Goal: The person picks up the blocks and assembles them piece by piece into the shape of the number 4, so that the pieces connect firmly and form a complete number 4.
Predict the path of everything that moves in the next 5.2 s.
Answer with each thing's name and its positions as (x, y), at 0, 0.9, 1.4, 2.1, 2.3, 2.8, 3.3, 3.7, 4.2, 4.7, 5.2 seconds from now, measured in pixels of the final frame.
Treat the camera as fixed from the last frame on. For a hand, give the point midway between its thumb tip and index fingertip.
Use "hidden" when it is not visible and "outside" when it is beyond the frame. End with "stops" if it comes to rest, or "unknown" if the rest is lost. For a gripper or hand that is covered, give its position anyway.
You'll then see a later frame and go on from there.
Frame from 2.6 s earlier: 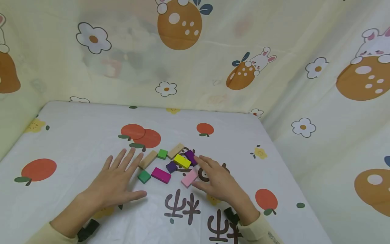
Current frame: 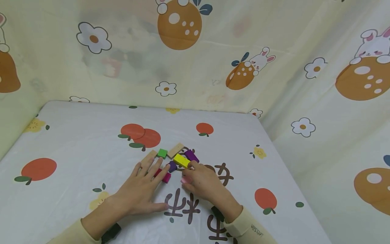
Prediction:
light pink rectangular block: (185, 180) (180, 186) (176, 193) (173, 200) (174, 200) (174, 201) (174, 201) (174, 198) stops
right hand: (189, 178) (185, 183) (182, 190) (177, 198) (176, 200) (176, 201) (177, 201) (184, 194) (187, 186) (181, 178) (169, 172)

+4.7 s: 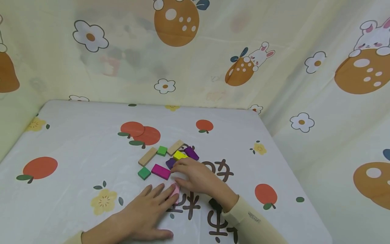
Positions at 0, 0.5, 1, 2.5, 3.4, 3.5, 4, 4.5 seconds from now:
magenta rectangular block: (161, 171) (160, 171) (160, 171) (161, 172) (172, 171) (173, 171) (179, 172) (180, 173)
right hand: (180, 175) (168, 169) (165, 170) (168, 170) (177, 170) (178, 171) (183, 171) (184, 171)

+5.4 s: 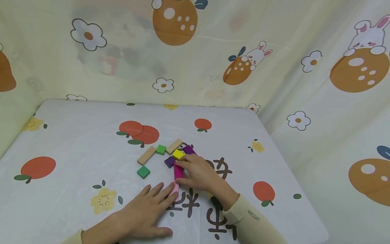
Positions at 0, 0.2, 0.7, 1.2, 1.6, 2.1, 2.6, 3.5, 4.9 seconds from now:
right hand: (182, 171) (181, 170) (180, 171) (179, 171) (179, 171) (180, 172) (180, 172) (181, 171) (173, 159)

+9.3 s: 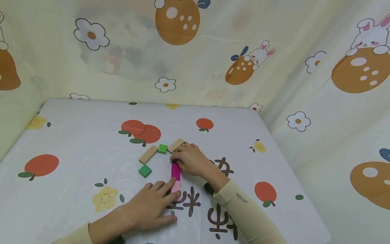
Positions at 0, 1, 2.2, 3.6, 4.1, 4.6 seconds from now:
left hand: (187, 203) (189, 179) unknown
right hand: (181, 159) (190, 154) (192, 153) (194, 153) (193, 157) (192, 158)

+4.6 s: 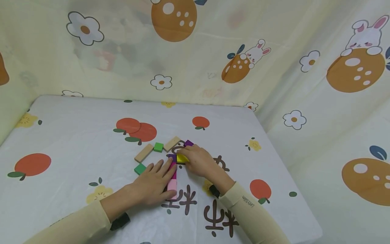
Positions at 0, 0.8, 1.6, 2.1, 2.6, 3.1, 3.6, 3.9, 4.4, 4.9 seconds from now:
purple rectangular block: (189, 144) (189, 144) (189, 144) (189, 144) (189, 144) (195, 147) (195, 147) (193, 145) (180, 145) (170, 153)
right hand: (188, 156) (186, 159) (179, 176) (179, 176) unknown

